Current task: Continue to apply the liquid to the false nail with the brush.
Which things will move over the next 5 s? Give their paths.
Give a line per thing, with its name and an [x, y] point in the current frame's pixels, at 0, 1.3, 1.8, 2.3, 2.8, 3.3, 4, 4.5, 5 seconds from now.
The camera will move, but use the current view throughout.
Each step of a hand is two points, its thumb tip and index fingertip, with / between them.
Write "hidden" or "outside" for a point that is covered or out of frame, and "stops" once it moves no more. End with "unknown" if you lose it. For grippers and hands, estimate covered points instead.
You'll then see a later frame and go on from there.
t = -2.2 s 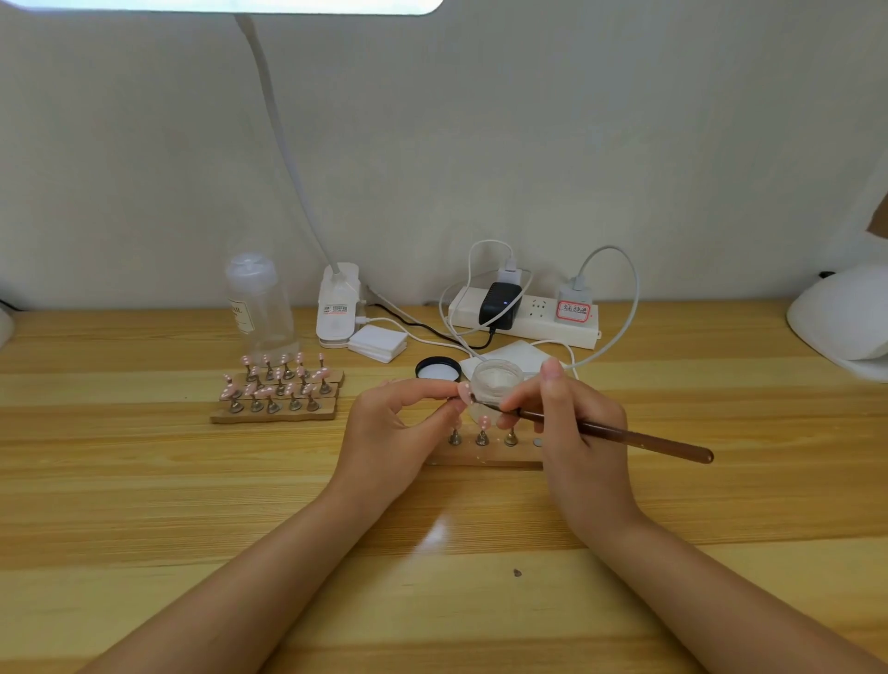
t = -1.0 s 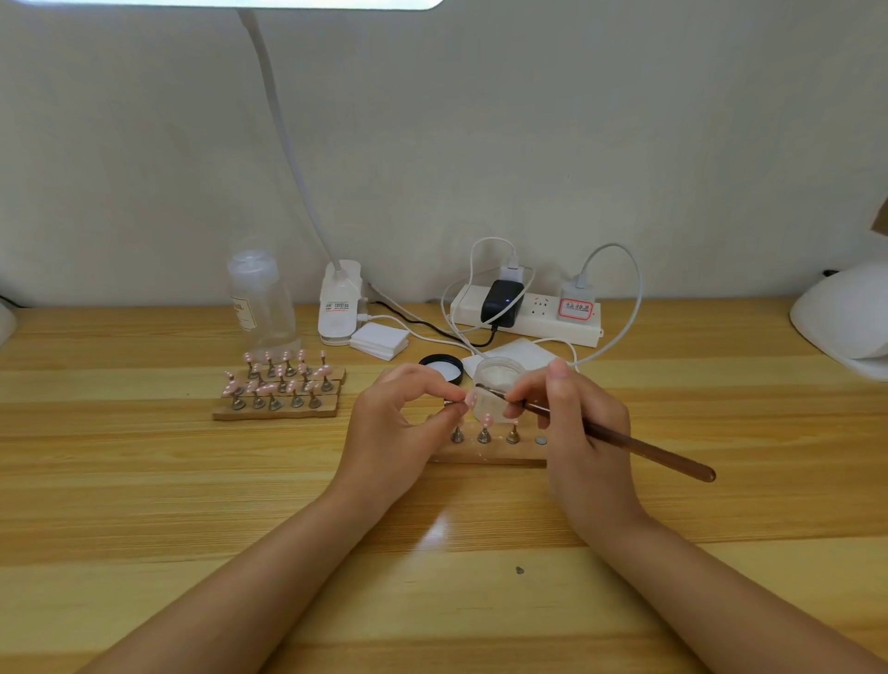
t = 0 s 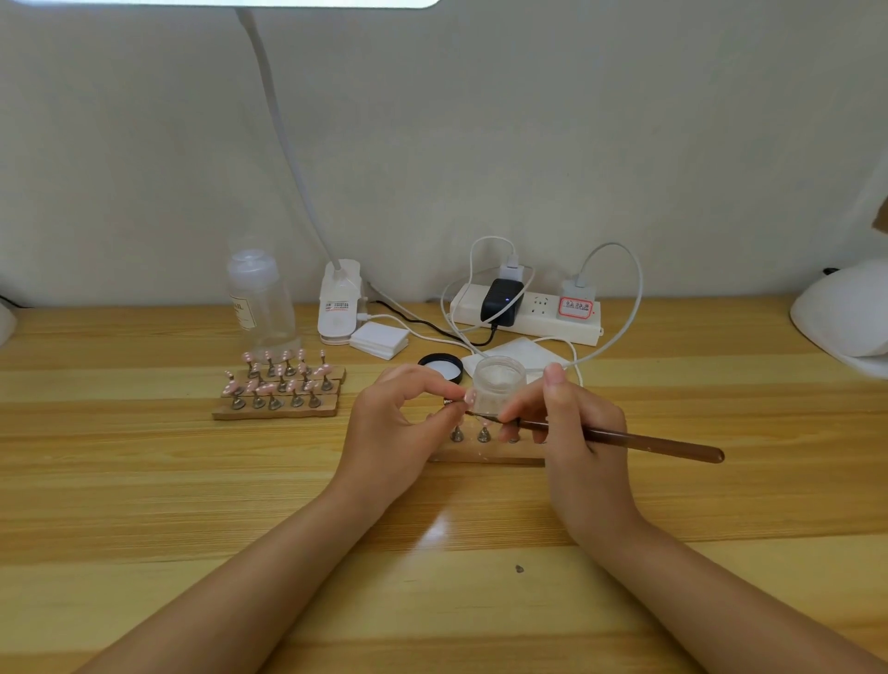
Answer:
brown nail brush: [597, 435] [600, 434] [586, 429] [619, 428] [553, 430] [559, 432] [620, 424] [620, 413] [636, 448]
pink false nail on metal stand: [466, 399] [467, 391] [469, 393] [469, 392] [476, 395] [485, 394] [545, 423] [547, 425] [548, 395]
rounded wooden nail board: [487, 450] [487, 450] [487, 450] [487, 450] [487, 450] [487, 450] [487, 450] [490, 445] [492, 416]
left hand: [471, 404]/[473, 391] [466, 399]/[478, 377] [467, 403]/[476, 386] [475, 400]/[485, 379] [480, 412]/[488, 388] [492, 414]/[496, 383] [484, 448]/[462, 358] [483, 460]/[474, 368] [481, 440]/[467, 360]
right hand: [552, 370]/[497, 419] [553, 369]/[502, 420] [541, 360]/[496, 406] [578, 355]/[524, 376] [471, 411]/[482, 372] [476, 404]/[493, 379] [540, 427]/[547, 409] [544, 385]/[556, 366] [592, 422]/[598, 413]

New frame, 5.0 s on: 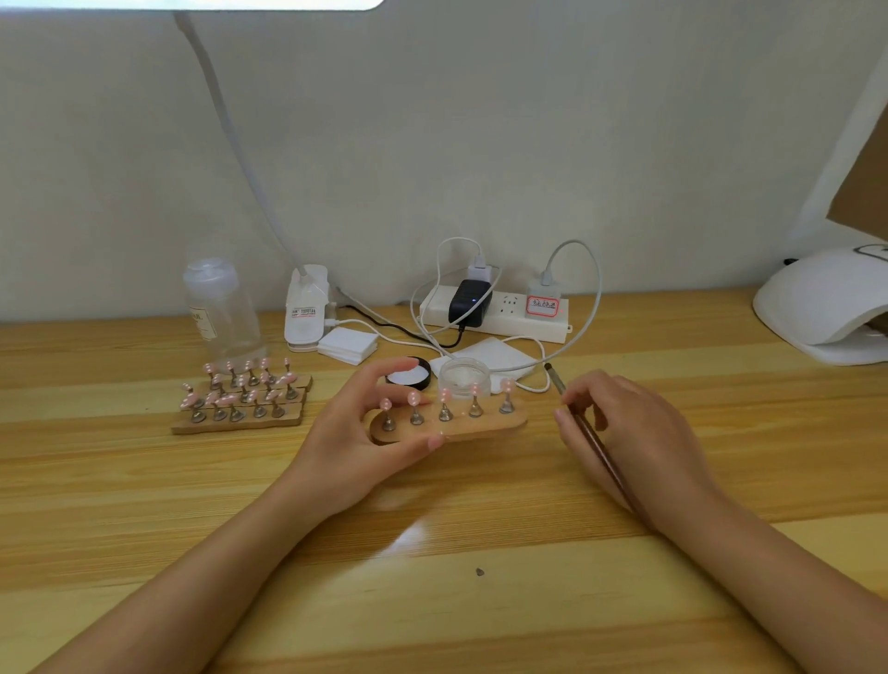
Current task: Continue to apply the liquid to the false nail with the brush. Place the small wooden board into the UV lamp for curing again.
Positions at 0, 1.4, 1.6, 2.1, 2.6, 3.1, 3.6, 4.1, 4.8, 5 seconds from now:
brown nail brush: [597, 445] [585, 384] stops
pink false nail on metal stand: [506, 396] [662, 342] [797, 290] outside [851, 333] [841, 324] [842, 323] [845, 320] [853, 324] [864, 326]
rounded wooden nail board: [448, 420] [588, 357] [714, 296] [852, 278] [844, 303] [866, 300] [868, 304] [884, 308] stops
left hand: [442, 443]/[426, 363] [587, 384]/[557, 278] [696, 306]/[660, 227] [872, 310]/outside [824, 328]/[875, 330] [820, 311]/[857, 321] [828, 317]/[870, 325] [826, 311]/[874, 318] [830, 315]/[884, 323] [840, 312]/outside
right hand: [555, 420]/[560, 412] [660, 356]/[642, 372] [796, 304]/[780, 329] outside/[876, 312] outside outside outside outside outside outside/[885, 333]

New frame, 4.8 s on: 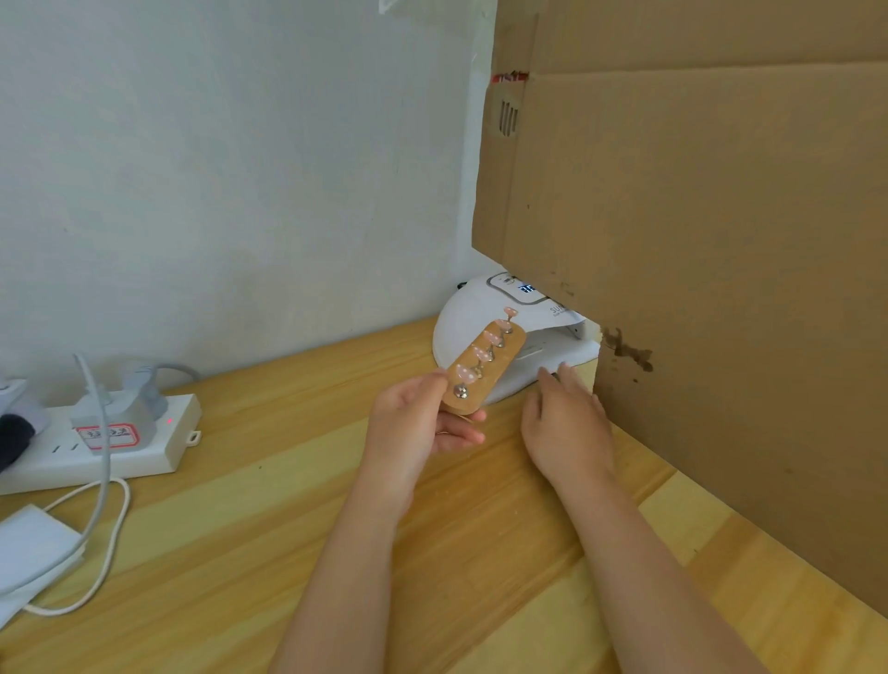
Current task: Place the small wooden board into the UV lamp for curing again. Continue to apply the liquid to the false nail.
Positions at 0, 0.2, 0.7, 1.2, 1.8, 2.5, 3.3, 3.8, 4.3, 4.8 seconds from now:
pink false nail on metal stand: [465, 382] [474, 382] [512, 397] [557, 401] [546, 352] [527, 355] [527, 355] [527, 355] [527, 355] hidden
rounded wooden nail board: [484, 367] [484, 364] [508, 367] [546, 394] [541, 363] [524, 363] [524, 363] [524, 363] [524, 363] hidden
left hand: [443, 378]/[479, 386] [449, 374]/[484, 384] [495, 393]/[520, 409] [540, 398]/[560, 418] [527, 367]/[544, 369] [453, 396]/[484, 376] [360, 427]/[391, 425] [345, 427]/[373, 445] [256, 461]/[249, 522] unknown
right hand: [538, 387]/[541, 366] [528, 375]/[506, 373] [521, 368]/[512, 381] [548, 395]/[547, 408] [555, 382]/[547, 364] [559, 366]/[542, 371] [530, 289]/[515, 295] [402, 261]/[359, 277] [148, 246]/[1, 362] outside

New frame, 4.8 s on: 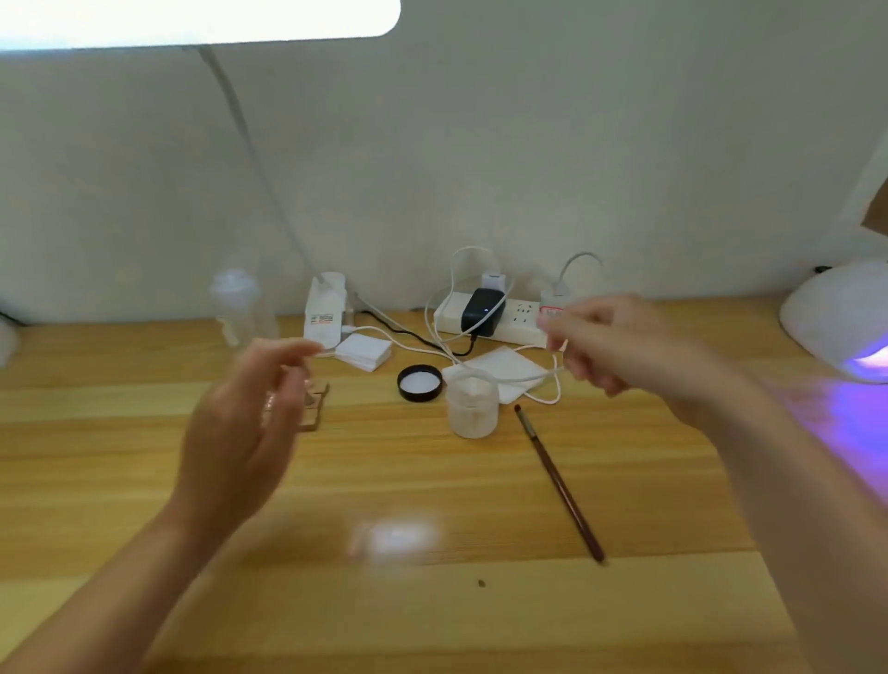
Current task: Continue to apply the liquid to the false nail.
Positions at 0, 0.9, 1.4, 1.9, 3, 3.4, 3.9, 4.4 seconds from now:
brown nail brush: [559, 482] [546, 491] [627, 288] [630, 330] [499, 338] [547, 331] [575, 340] [570, 408]
rectangular wooden nail board: [302, 420] [273, 429] [361, 483] [497, 458] [494, 456] [494, 456] [491, 455] [483, 458]
pink false nail on metal stand: [261, 410] [220, 429] [305, 473] [451, 446] [449, 443] stops
left hand: [296, 366]/[323, 349] [239, 444]/[225, 426] [318, 498]/[312, 476] [468, 460]/[458, 443] [467, 463]/[454, 445] [465, 462]/[454, 445] [464, 460]/[452, 438] [468, 450]/[472, 431]
right hand: [531, 318]/[548, 357] [512, 424]/[504, 432] [573, 316]/[557, 274] [586, 274]/[516, 315] [456, 356]/[482, 367] [503, 313]/[527, 342] [525, 322]/[550, 350] [526, 347]/[497, 376]

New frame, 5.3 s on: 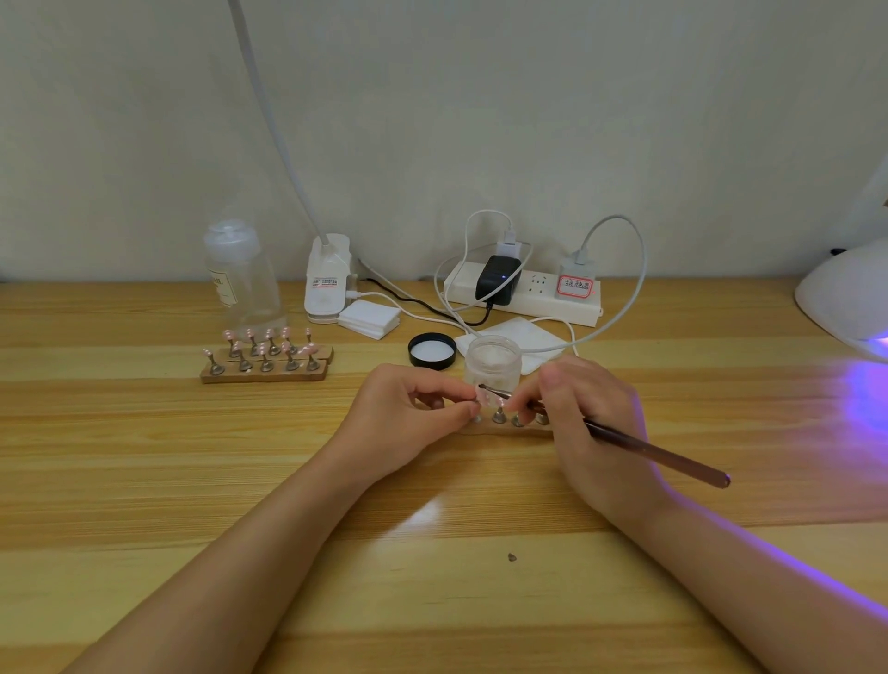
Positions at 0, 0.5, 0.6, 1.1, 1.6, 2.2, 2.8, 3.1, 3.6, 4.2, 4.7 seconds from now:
brown nail brush: [605, 434] [596, 431] [595, 430] [594, 433] [610, 437] [598, 433] [601, 429] [599, 430] [627, 430] [589, 443] [594, 432]
right hand: [549, 361]/[510, 412] [537, 361]/[506, 410] [537, 363]/[502, 410] [535, 364]/[501, 411] [549, 363]/[512, 420] [534, 364]/[502, 417] [542, 360]/[507, 408] [539, 359]/[500, 413] [560, 359]/[524, 414] [514, 377]/[488, 417] [538, 362]/[503, 407]

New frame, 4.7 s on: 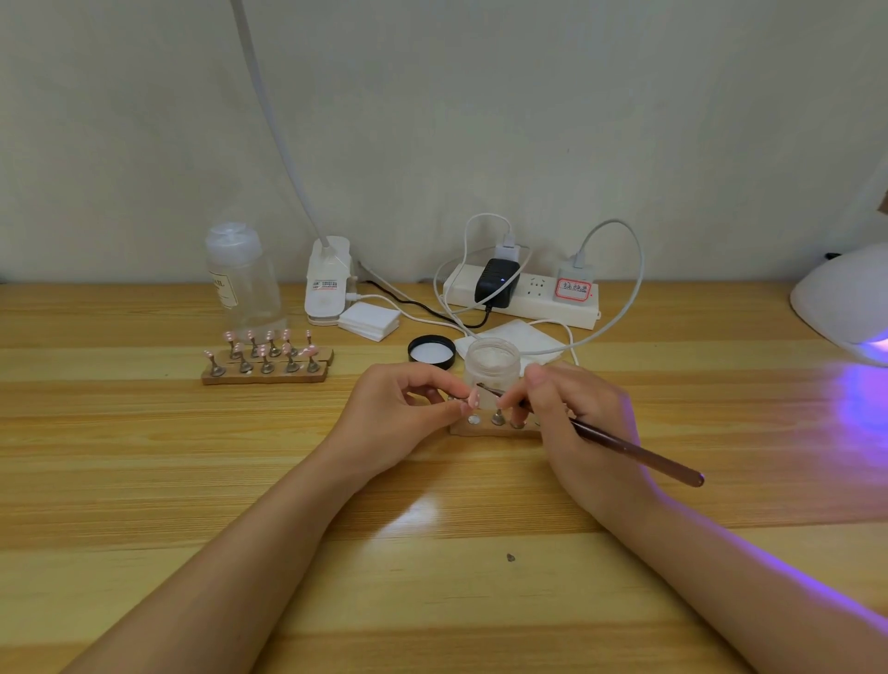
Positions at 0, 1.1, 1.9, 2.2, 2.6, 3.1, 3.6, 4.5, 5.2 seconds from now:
brown nail brush: [591, 434] [604, 446] [606, 436] [585, 433] [606, 440] [562, 435] [575, 445] [586, 441] [584, 442]
right hand: [536, 365]/[502, 409] [539, 372]/[505, 427] [552, 362]/[509, 417] [526, 365]/[492, 414] [538, 366]/[502, 425] [500, 387]/[491, 400] [524, 382]/[490, 427] [542, 376]/[500, 423] [539, 375]/[500, 425]

